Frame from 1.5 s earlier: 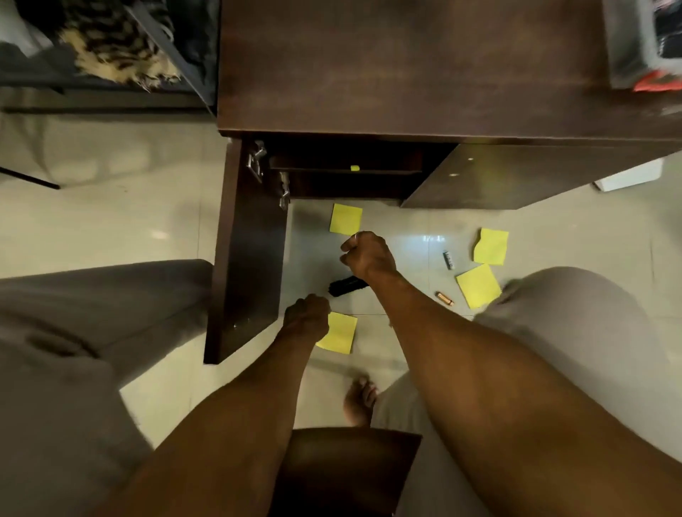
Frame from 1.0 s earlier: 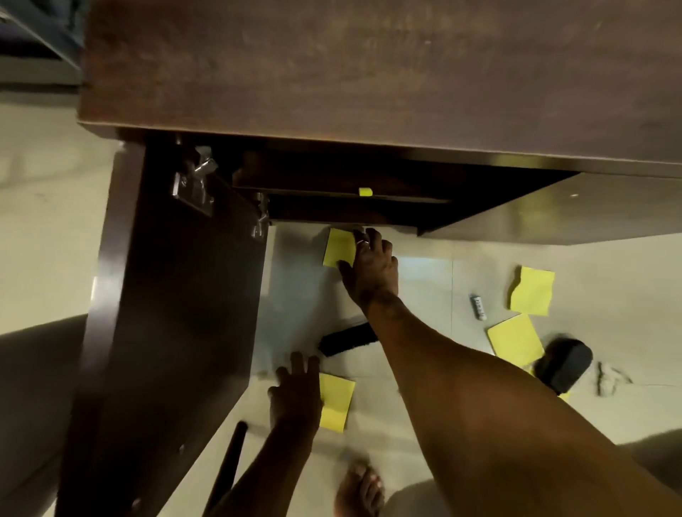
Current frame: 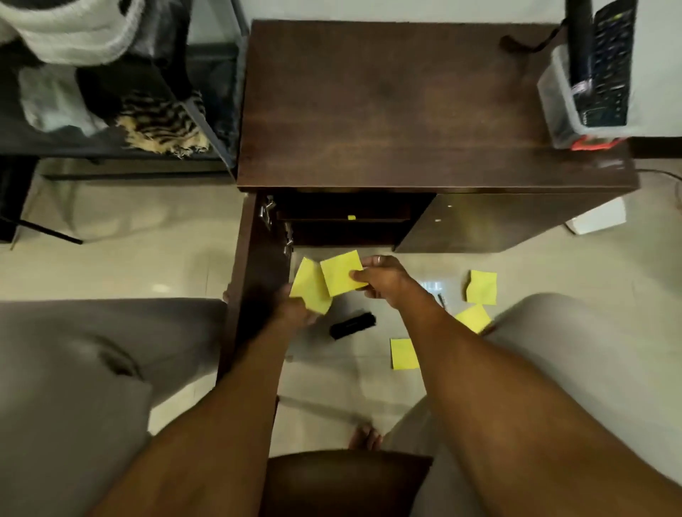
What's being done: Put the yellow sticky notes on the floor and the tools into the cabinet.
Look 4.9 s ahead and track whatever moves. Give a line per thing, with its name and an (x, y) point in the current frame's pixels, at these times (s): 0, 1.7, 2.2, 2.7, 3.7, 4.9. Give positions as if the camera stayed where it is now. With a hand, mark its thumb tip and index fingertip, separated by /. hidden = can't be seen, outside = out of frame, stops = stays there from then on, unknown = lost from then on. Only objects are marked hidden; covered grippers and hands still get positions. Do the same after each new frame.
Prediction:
yellow sticky note: (343, 273) (349, 226) (353, 206) stops
yellow sticky note: (309, 286) (342, 226) (349, 206) (354, 203) hidden hidden
yellow sticky note: (404, 354) (404, 354) (404, 354) (404, 354) (409, 352) (390, 303)
creased yellow sticky note: (482, 287) (482, 287) (482, 287) (482, 287) (482, 287) (418, 271)
left hand: (302, 301)/(309, 295) (341, 225)/(343, 230) (332, 199)/(331, 208) (342, 198)/(333, 205) (397, 379)/(398, 360) (382, 308)/(388, 299)
right hand: (350, 276)/(357, 270) (357, 232)/(361, 229) unknown

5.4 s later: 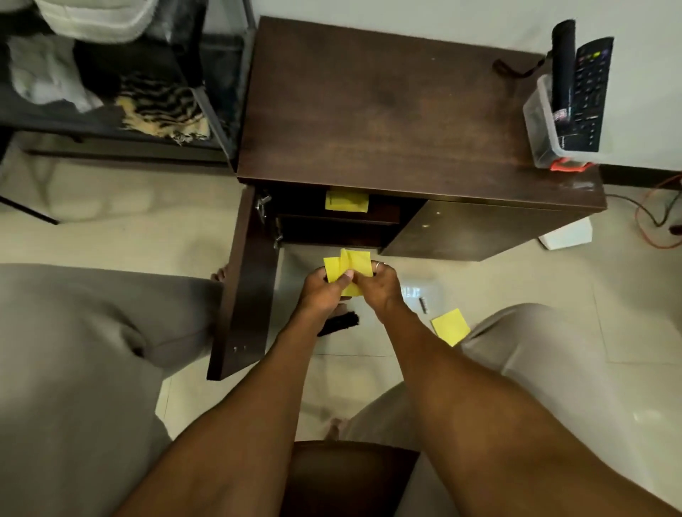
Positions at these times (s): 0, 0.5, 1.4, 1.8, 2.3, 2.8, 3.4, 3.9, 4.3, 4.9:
yellow sticky note: (337, 272) (310, 230) (305, 201) hidden hidden hidden hidden hidden hidden hidden
creased yellow sticky note: (357, 269) (325, 229) (308, 202) (300, 202) stops
yellow sticky note: (451, 326) (451, 326) (451, 326) (451, 326) (451, 326) (454, 336) (451, 335) (462, 308) (496, 275) (528, 215)
yellow sticky note: (473, 368) (473, 368) (473, 368) (473, 368) (473, 368) (471, 367) (472, 366) (489, 351) (535, 300) (535, 210)
left hand: (349, 269)/(349, 271) (310, 245)/(310, 236) (295, 206)/(293, 218) (412, 237)/(410, 235) (462, 301)/(462, 294) (457, 332)/(464, 324) (453, 323)/(450, 318) (453, 300)/(455, 294) (473, 278)/(481, 275) (520, 217)/(522, 211)
right hand: (350, 272)/(354, 270) (330, 241)/(334, 236) (338, 221)/(341, 227) (457, 246)/(454, 250) (517, 310)/(515, 319) (455, 367)/(488, 380) (455, 367)/(490, 375) (492, 355)/(498, 353) (547, 309)/(542, 297) (548, 216)/(542, 212)

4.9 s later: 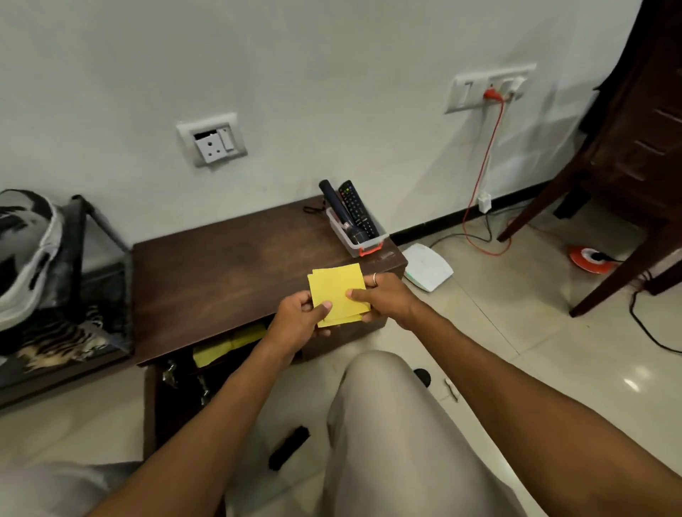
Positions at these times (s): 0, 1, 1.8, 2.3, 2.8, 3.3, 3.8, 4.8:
yellow sticky note: (332, 298) (232, 356) (219, 351) hidden hidden hidden hidden hidden
yellow sticky note: (341, 292) (235, 354) (223, 350) (213, 354) stops
black-bristled brush with yellow back: (289, 448) (289, 448) (289, 448) (292, 440) (298, 438) (303, 370) (341, 367) (305, 379)
black oval case: (422, 377) (422, 377) (422, 377) (422, 377) (422, 377) (422, 377) (410, 387) (358, 366)
left hand: (327, 302)/(329, 297) (221, 375)/(217, 368) (207, 363)/(197, 357) (294, 448)/(278, 433) (284, 451)/(279, 438) (295, 387)/(289, 376) (338, 376)/(331, 365) (308, 394)/(295, 384)
right hand: (348, 292)/(349, 289) (258, 366)/(252, 356) (244, 346)/(245, 342) (293, 368)/(285, 364) (279, 386)/(277, 378) (317, 346)/(317, 338) (394, 362)/(407, 369) (361, 376)/(362, 366)

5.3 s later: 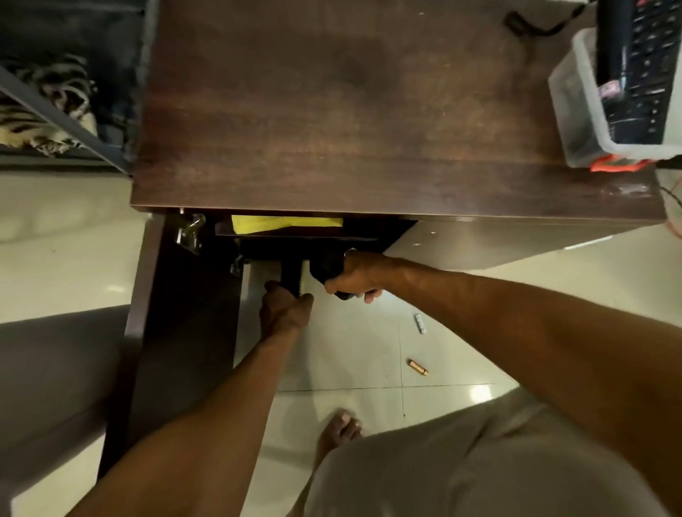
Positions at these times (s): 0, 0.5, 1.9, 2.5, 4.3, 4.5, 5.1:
black-bristled brush with yellow back: (291, 275) (279, 252) (287, 250) stops
black oval case: (330, 269) (325, 254) hidden hidden hidden hidden hidden
silver battery: (420, 323) hidden (417, 322) (341, 298) (358, 251) (358, 251) hidden
copper-colored battery: (418, 367) hidden hidden (308, 312) (340, 251) (340, 251) hidden
left hand: (308, 294)/(283, 289) (303, 241)/(278, 250) unknown
right hand: (327, 287)/(342, 279) (314, 248)/(333, 244) (418, 327)/(422, 328) (338, 307)/(341, 304) (346, 269)/(346, 283) (363, 285)/(377, 292) (559, 317)/(559, 327)

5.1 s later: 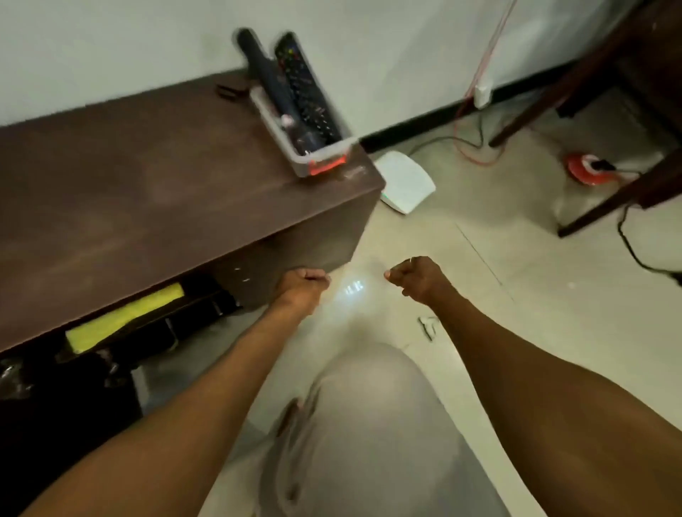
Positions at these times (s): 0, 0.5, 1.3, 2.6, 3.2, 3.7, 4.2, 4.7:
white plastic tap: (428, 326) (432, 325) (355, 309) (125, 364) (120, 357) (116, 352) stops
dark wooden cabinet door: (64, 432) (64, 432) (64, 432) (64, 432) (64, 432) (64, 432) outside outside
left hand: (328, 279)/(325, 277) (367, 309)/(363, 306) (331, 315)/(329, 309) (140, 358)/(146, 358) unknown
right hand: (386, 277)/(393, 284) (425, 331)/(438, 324) (359, 309)/(362, 311) (156, 372)/(156, 366) (169, 344)/(175, 344) (173, 352)/(180, 348) (128, 441)/(143, 431) (137, 446)/(144, 448)

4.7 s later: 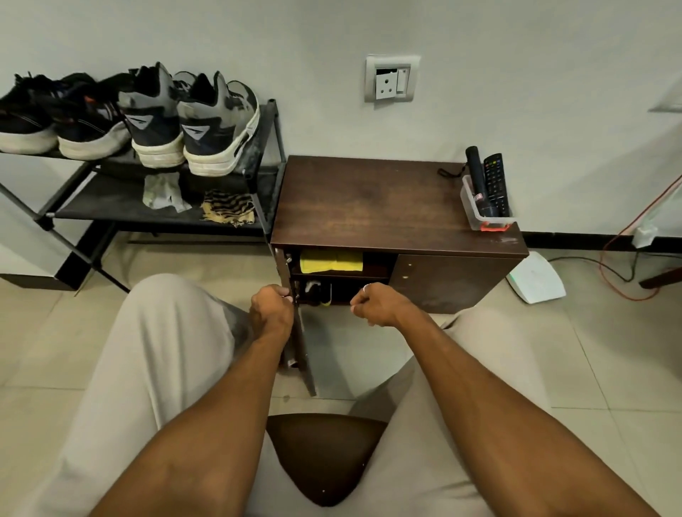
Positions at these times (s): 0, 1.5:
dark wooden cabinet door: (295, 322) (322, 280)
left hand: (283, 299)/(290, 294) (365, 277)/(339, 250)
right hand: (355, 306)/(353, 312) (382, 261)/(388, 258)

